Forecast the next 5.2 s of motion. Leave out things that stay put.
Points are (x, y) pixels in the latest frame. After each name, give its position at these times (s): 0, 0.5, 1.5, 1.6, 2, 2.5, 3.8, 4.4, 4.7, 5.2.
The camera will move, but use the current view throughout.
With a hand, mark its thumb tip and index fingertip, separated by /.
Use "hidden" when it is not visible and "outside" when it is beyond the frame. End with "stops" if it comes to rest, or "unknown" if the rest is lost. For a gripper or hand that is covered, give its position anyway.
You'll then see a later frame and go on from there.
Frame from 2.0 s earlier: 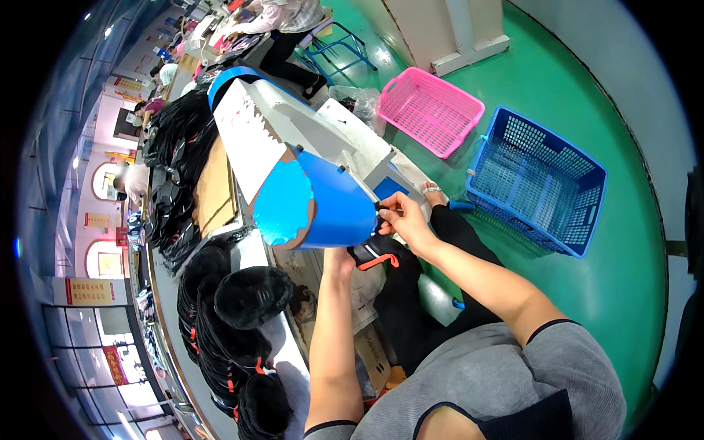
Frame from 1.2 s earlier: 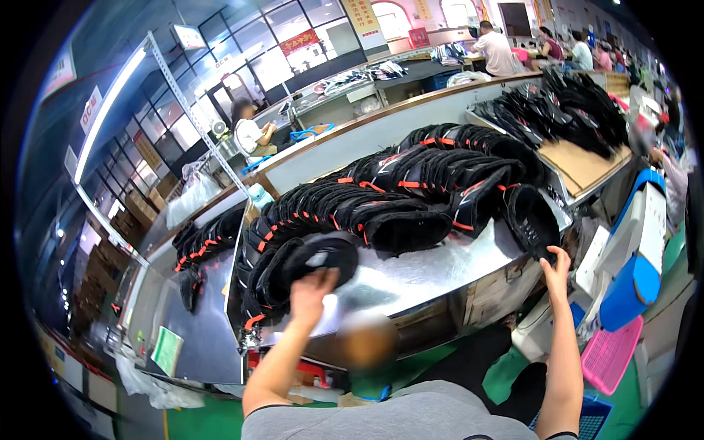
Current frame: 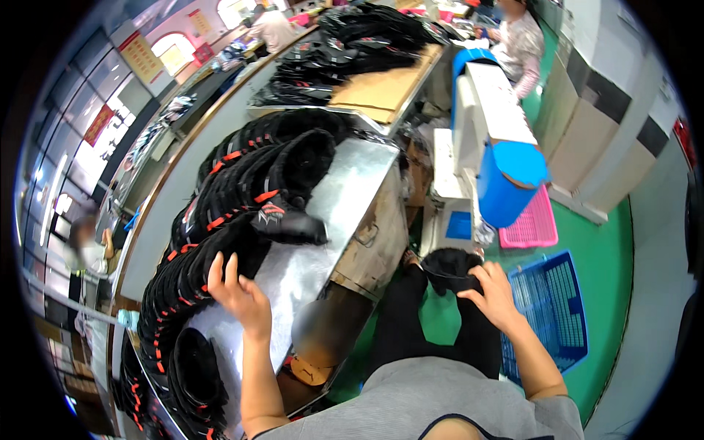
black shoe upper with red trim: (451, 269) (470, 297) (486, 265) (489, 264) (481, 264) (470, 292) (467, 257) (448, 268) (441, 265) (461, 250)
left hand: (243, 278)/(234, 256) (459, 290)/(464, 270) (467, 240)/(466, 232) (466, 237)/(467, 230) (466, 238)/(464, 226) (449, 271)/(442, 252) (460, 219)/(460, 214) (407, 240)/(418, 244) (420, 250)/(432, 254) (456, 233)/(453, 226)
right hand: (462, 295)/(474, 277) (473, 287)/(472, 274) (488, 234)/(483, 239) (492, 233)/(488, 237) (484, 233)/(479, 237) (493, 268)/(487, 271) (474, 236)/(467, 240) (466, 262)/(464, 266) (462, 279)/(458, 272) (473, 239)/(475, 241)

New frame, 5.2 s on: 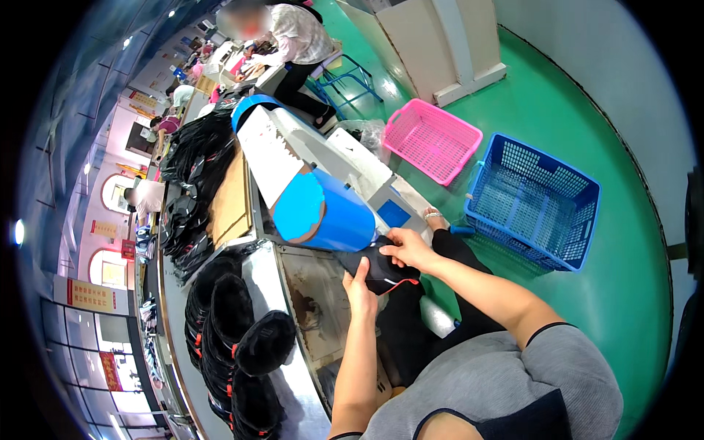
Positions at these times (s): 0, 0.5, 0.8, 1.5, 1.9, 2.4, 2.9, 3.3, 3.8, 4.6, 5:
black shoe upper with red trim: (381, 267) (380, 261) (368, 272) outside stops
black shoe upper with red trim: (265, 342) (265, 342) (265, 342) (265, 342) (264, 333) (369, 303) (412, 264) (410, 266) (410, 295) (401, 296) (388, 272)
left hand: (363, 260)/(360, 253) (353, 233)/(355, 230) (377, 272)/(368, 262) outside (312, 314)/(276, 311) (373, 324)/(369, 312) (378, 260)/(379, 249) (379, 256)/(375, 243) (375, 284)/(380, 277) (388, 311)/(380, 304) (355, 259)/(356, 249)
right hand: (381, 250)/(387, 248) (385, 230)/(388, 229) (391, 254)/(391, 248) (373, 339)/(372, 341) (398, 313)/(395, 315) (375, 272)/(361, 266) (386, 234)/(392, 234) (394, 226)/(396, 230) (394, 263)/(395, 252) (403, 285)/(398, 271) (383, 255)/(384, 248)

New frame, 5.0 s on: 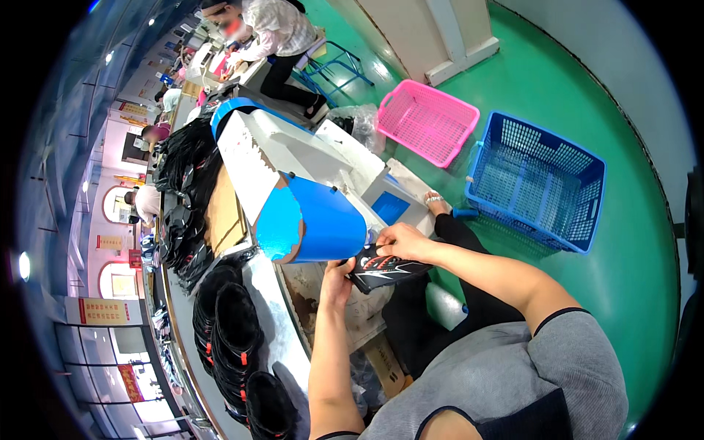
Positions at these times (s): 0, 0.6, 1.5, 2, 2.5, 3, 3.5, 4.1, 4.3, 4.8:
black shoe upper with red trim: (387, 269) (391, 258) (357, 276) (374, 268) (379, 263) (308, 387) outside hidden hidden hidden
black shoe upper with red trim: (236, 319) (236, 319) (236, 319) (236, 319) (236, 319) (236, 319) (236, 319) (276, 294) (369, 323) (415, 269)
left hand: (352, 258)/(353, 247) (355, 237)/(354, 229) (363, 295)/(353, 273) (364, 262)/(358, 253) (364, 251)/(361, 242) (355, 397)/(336, 383) (305, 411)/(289, 403) (271, 320)/(267, 314) (369, 338)/(359, 316) (370, 274)/(388, 258)
right hand: (380, 253)/(382, 245) (387, 240)/(388, 239) (377, 261)/(374, 255) (380, 251)/(382, 237) (386, 242)/(387, 232) (365, 330)/(362, 330) (393, 331)/(391, 333) (416, 288)/(412, 286) (361, 292)/(340, 273) (400, 240)/(405, 245)

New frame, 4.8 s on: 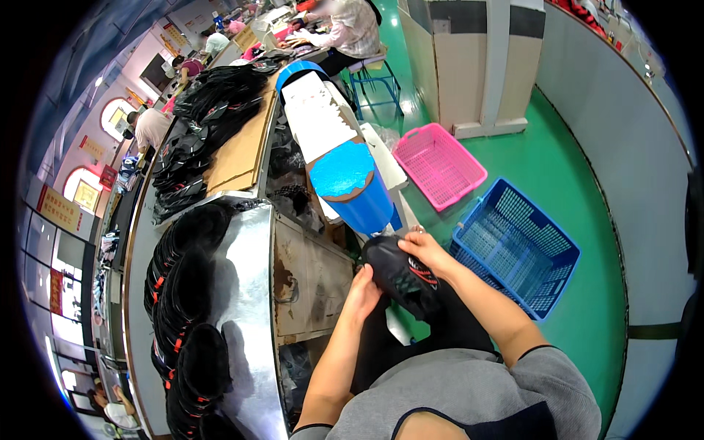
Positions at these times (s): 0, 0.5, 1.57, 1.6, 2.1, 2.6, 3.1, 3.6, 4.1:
black shoe upper with red trim: (400, 275) (399, 268) (399, 295) (396, 296) (380, 260) (386, 261) (354, 269) (372, 260) (371, 256)
left hand: (362, 264)/(379, 258) (367, 246)/(370, 241) (384, 321)/(370, 306) (382, 321)/(369, 305) (356, 236)/(354, 230) (344, 249)/(332, 236) (342, 276)/(342, 261) (350, 240)/(347, 230) (366, 244)/(358, 233)
right hand: (399, 242)/(401, 250) (397, 231)/(399, 239) (428, 254)/(427, 241) (416, 265)/(412, 250) (378, 241)/(381, 241) (385, 245)/(388, 252) (383, 264)/(378, 257) (378, 237)/(383, 238) (386, 239)/(390, 236)

